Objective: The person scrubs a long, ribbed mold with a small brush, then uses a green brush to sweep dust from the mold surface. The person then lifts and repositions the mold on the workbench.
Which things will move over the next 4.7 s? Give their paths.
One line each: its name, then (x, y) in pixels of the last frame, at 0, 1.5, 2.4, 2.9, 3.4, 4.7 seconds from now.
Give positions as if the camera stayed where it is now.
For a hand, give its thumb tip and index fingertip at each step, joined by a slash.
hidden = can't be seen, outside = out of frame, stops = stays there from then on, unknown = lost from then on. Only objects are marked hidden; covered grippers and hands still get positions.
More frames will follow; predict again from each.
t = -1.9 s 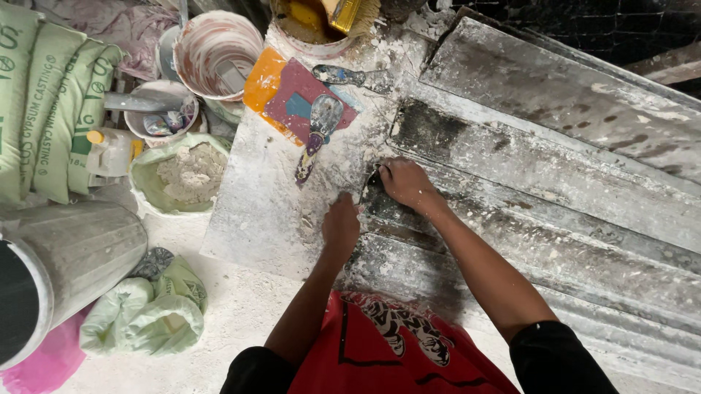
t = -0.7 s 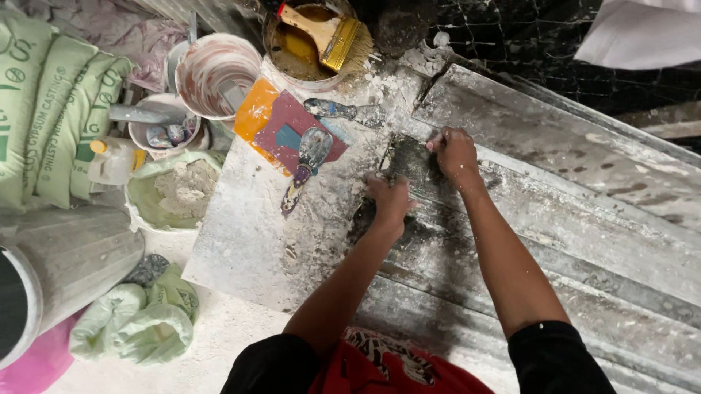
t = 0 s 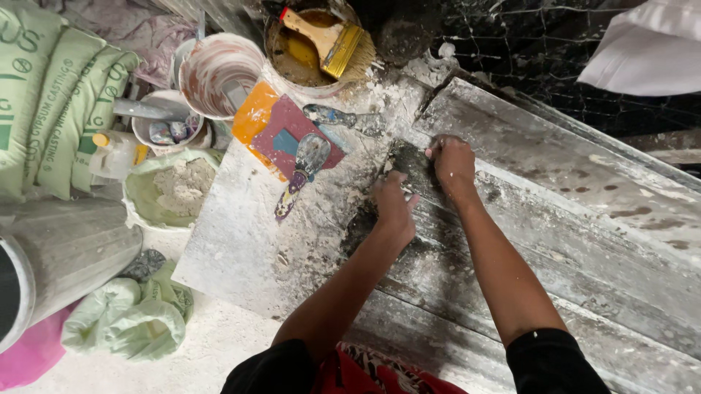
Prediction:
long gray ribbed mold: (553, 239) (581, 257) (587, 264) (541, 200) (490, 150) (498, 138)
left hand: (404, 176)/(386, 176) (390, 190)/(383, 186) (384, 192)/(385, 186) (390, 178)/(389, 174) (383, 163)/(379, 156) (387, 165)/(387, 167)
right hand: (430, 150)/(438, 152) (414, 149)/(414, 145) (423, 162)/(419, 144) (423, 146)/(420, 132) (403, 128)/(410, 115) (445, 140)/(449, 129)

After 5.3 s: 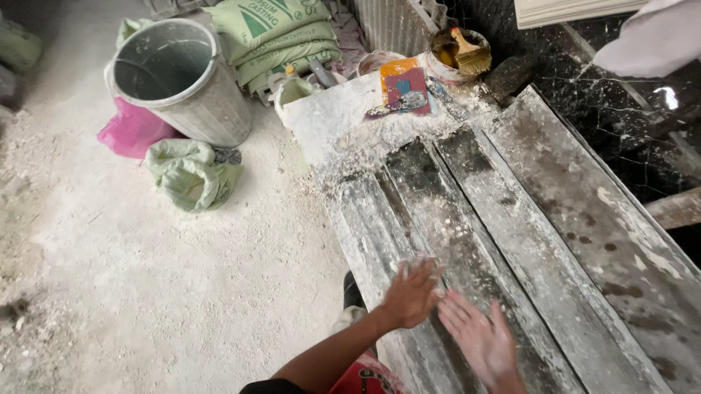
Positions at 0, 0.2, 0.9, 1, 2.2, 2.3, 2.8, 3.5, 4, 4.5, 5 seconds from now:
long gray ribbed mold: (542, 263) (542, 263) (542, 263) (542, 263) (547, 383) (548, 382) outside outside outside outside outside
left hand: (444, 294)/(445, 267) (433, 315)/(433, 284) (547, 302)/(555, 287) (584, 310)/(601, 299) (574, 330)/(567, 312) (574, 329)/(567, 310) (584, 324)/(590, 306) outside outside outside outside
right hand: (498, 307)/(469, 296) (472, 353)/(479, 331) outside outside outside outside outside outside outside outside outside

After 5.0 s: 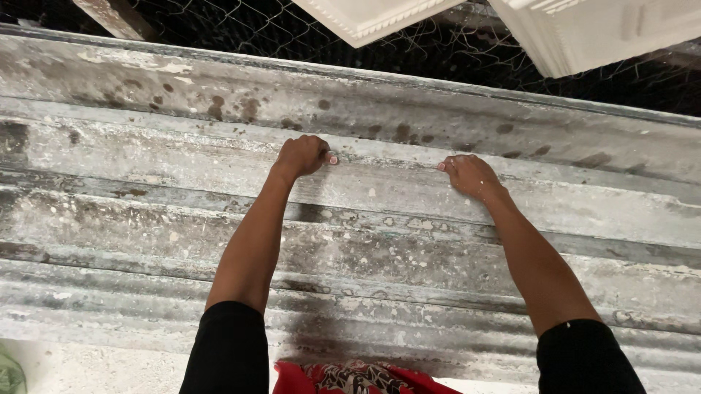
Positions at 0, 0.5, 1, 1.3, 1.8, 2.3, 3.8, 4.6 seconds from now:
long gray ribbed mold: (367, 184) (372, 171) (376, 124) (374, 132) (369, 144) (290, 96) stops
left hand: (337, 155)/(329, 154) (331, 136)/(321, 143) (344, 93)/(319, 88) (342, 98)/(321, 88) (341, 110)/(325, 99) (317, 130)/(309, 111) (7, 284)/(47, 255) (23, 218)/(34, 222)
right hand: (442, 163)/(445, 168) (459, 150)/(469, 165) (479, 102)/(483, 110) (459, 111)/(468, 117) (446, 123)/(453, 125) (466, 169)/(474, 167) (123, 231)/(129, 212) (73, 176)/(86, 171)

